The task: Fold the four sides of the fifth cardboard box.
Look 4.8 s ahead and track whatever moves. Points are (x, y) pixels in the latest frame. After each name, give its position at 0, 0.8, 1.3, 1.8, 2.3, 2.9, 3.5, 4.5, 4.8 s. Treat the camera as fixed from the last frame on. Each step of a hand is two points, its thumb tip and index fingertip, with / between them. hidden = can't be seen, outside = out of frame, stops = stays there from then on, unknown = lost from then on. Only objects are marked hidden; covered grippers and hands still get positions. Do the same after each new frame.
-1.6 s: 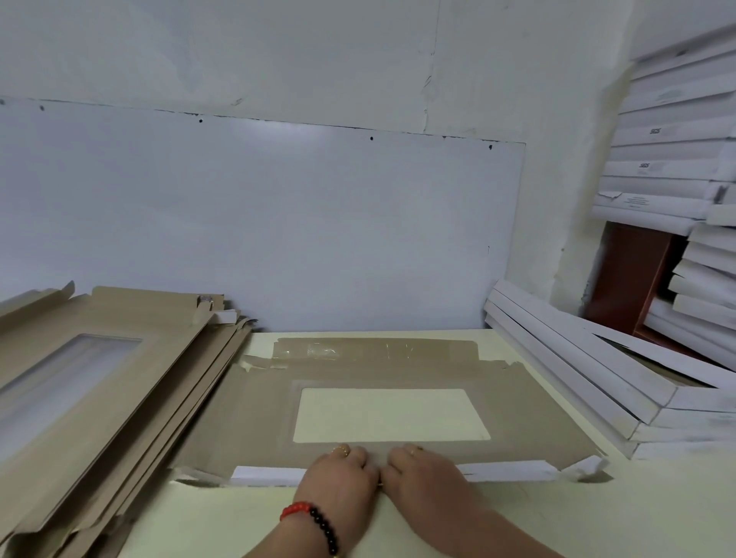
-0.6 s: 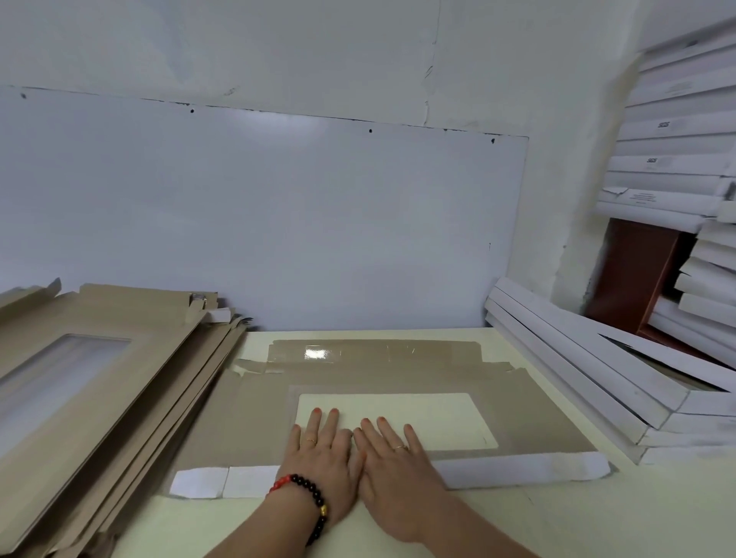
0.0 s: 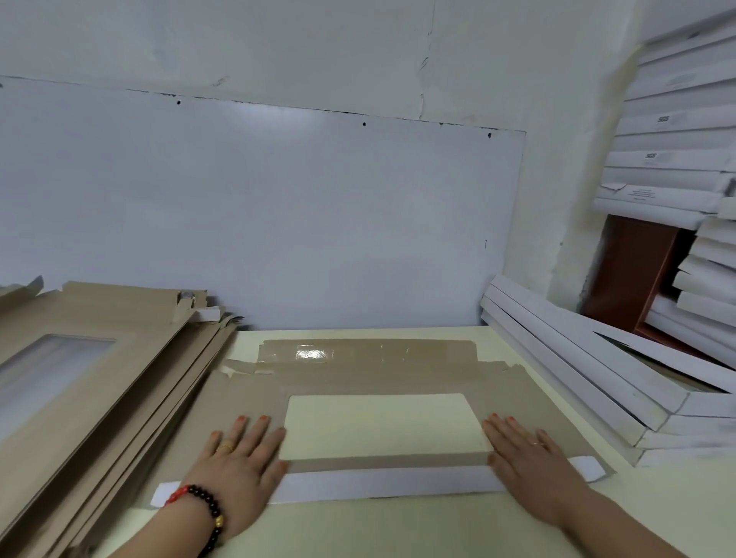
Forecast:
brown cardboard box blank with window: (382, 423) (396, 419) (393, 433) (407, 438) (400, 456) (390, 426) (381, 430) (377, 421) (375, 420)
left hand: (281, 455)/(282, 417) (264, 454)/(249, 469) (401, 479)/(344, 423) (347, 502)/(342, 456) (302, 467)/(341, 426) (368, 537)/(364, 495) (286, 517)/(310, 476) (356, 453)/(351, 410) (363, 465)/(360, 423)
right hand: (492, 451)/(483, 415) (559, 516)/(573, 520) (313, 545)/(306, 524) (438, 526)/(433, 488) (529, 521)/(501, 530) (403, 513)/(387, 478) (499, 514)/(453, 481) (403, 447)/(405, 423) (375, 455)/(370, 421)

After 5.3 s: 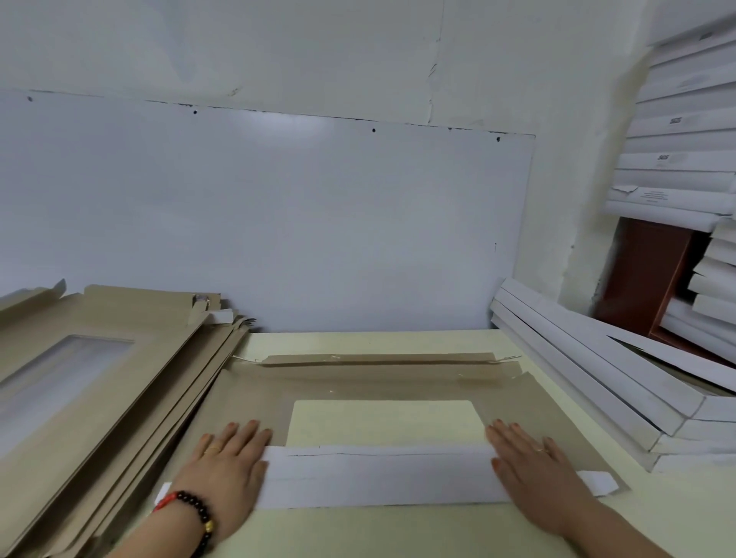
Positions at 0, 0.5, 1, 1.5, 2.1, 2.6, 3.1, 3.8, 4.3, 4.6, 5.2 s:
left hand: (263, 452)/(271, 417) (268, 499)/(255, 418) (280, 505)/(280, 445) (314, 498)/(329, 478) (356, 502)/(367, 493) (256, 512)/(244, 519) (309, 493)/(270, 481) (319, 475)/(310, 443) (252, 463)/(244, 428) (239, 463)/(234, 427) outside/(348, 556)
right hand: (496, 454)/(487, 419) (556, 444)/(545, 429) (505, 486)/(500, 421) (482, 508)/(466, 469) (414, 510)/(403, 475) (533, 509)/(516, 490) (447, 471)/(470, 459) (428, 480)/(426, 436) (533, 467)/(525, 428) (576, 469)/(566, 435) outside/(435, 525)

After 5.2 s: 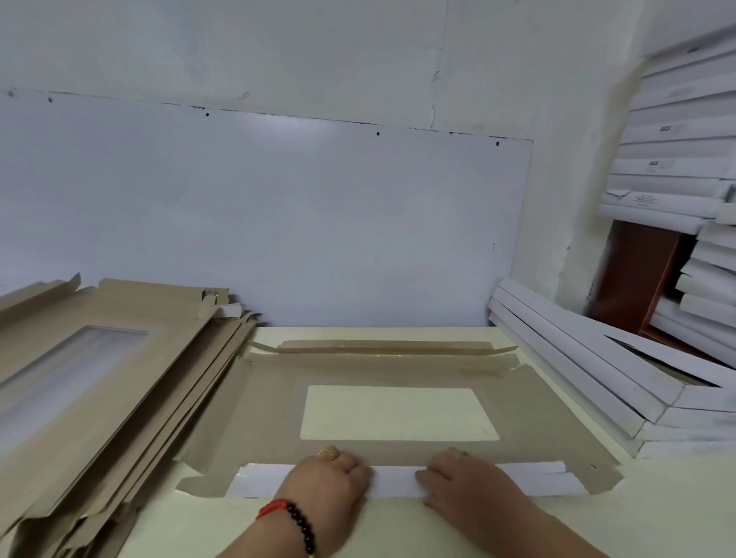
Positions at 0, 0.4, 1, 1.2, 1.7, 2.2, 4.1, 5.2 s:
brown cardboard box blank with window: (396, 412) (395, 412) (396, 409) (396, 410) (393, 411) (394, 411) (382, 405) (395, 413)
left hand: outside/(353, 528) (366, 472)/(374, 454) (395, 479)/(367, 421) (368, 470)/(340, 417) (306, 450)/(284, 407) (265, 433)/(252, 400) (336, 495)/(347, 452) (348, 551)/(329, 528)
right hand: (433, 532)/(433, 502) (386, 474)/(411, 482) (383, 461)/(378, 415) (399, 456)/(395, 415) (484, 439)/(475, 403) (537, 437)/(529, 405) outside/(454, 514) (489, 532)/(464, 497)

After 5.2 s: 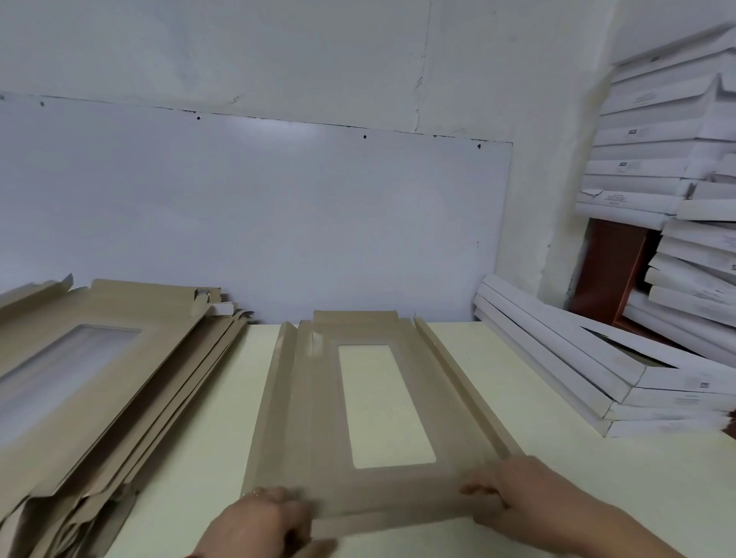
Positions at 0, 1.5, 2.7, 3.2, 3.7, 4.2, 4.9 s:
left hand: (336, 520)/(318, 502) (343, 461)/(337, 427) (380, 529)/(361, 487) (385, 503)/(366, 500) (370, 498)/(367, 461) (314, 489)/(323, 454) (364, 518)/(344, 527)
right hand: (466, 502)/(445, 473) (423, 471)/(419, 429) (438, 499)/(429, 430) (412, 538)/(411, 499) (382, 541)/(378, 488) (462, 471)/(458, 472) outside/(439, 529)

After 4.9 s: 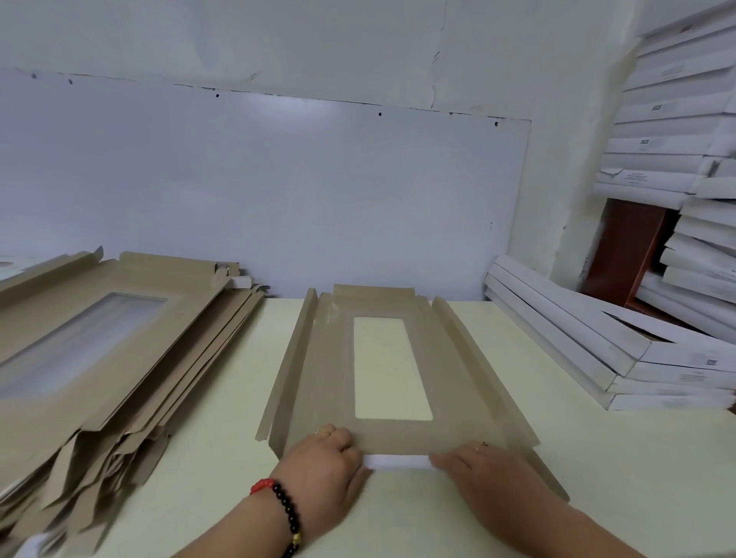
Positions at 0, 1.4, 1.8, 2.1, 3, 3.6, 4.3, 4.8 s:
brown cardboard box blank with window: (386, 364) (383, 364) (382, 364) (384, 364) (398, 362) (394, 369) (399, 371) (383, 361)
left hand: (372, 465)/(354, 474) (339, 418)/(332, 403) (359, 472)/(350, 463) (359, 460)/(378, 438) (317, 428)/(337, 402) (363, 464)/(368, 466) (403, 435)/(410, 423) (319, 406)/(344, 414)
right hand: (473, 515)/(442, 480) (464, 423)/(453, 407) (475, 491)/(455, 472) (484, 515)/(463, 485) (488, 513)/(462, 484) (461, 420)/(436, 394) (411, 434)/(413, 435) (534, 556)/(485, 503)

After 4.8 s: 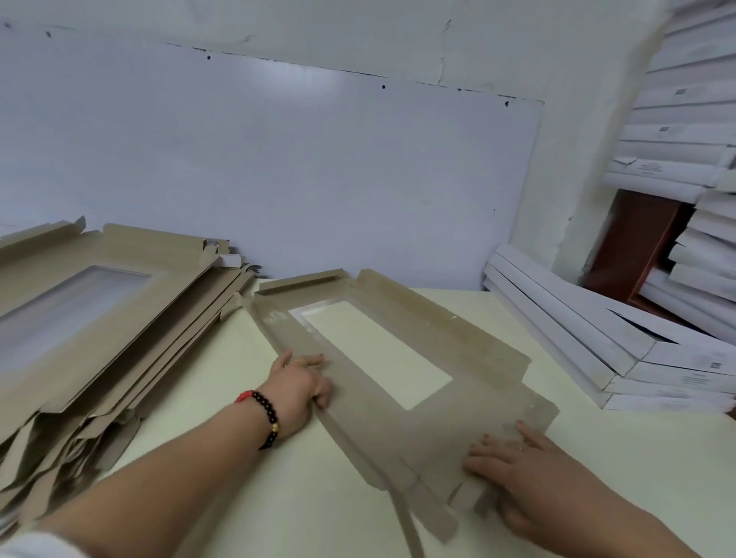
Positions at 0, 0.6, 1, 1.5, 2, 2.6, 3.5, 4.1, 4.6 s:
left hand: (303, 393)/(329, 403) (363, 499)/(375, 458) (320, 451)/(340, 444) (348, 405)/(336, 362) (362, 420)/(357, 379) (347, 413)/(312, 371) (352, 455)/(320, 412) (348, 436)/(345, 422) (340, 433)/(350, 428)
right hand: outside/(470, 502) (401, 513)/(403, 518) (469, 450)/(470, 451) (421, 403)/(434, 377) (373, 404)/(373, 378) (422, 412)/(428, 381) (414, 433)/(431, 392) (412, 457)/(414, 389) (417, 455)/(404, 402)

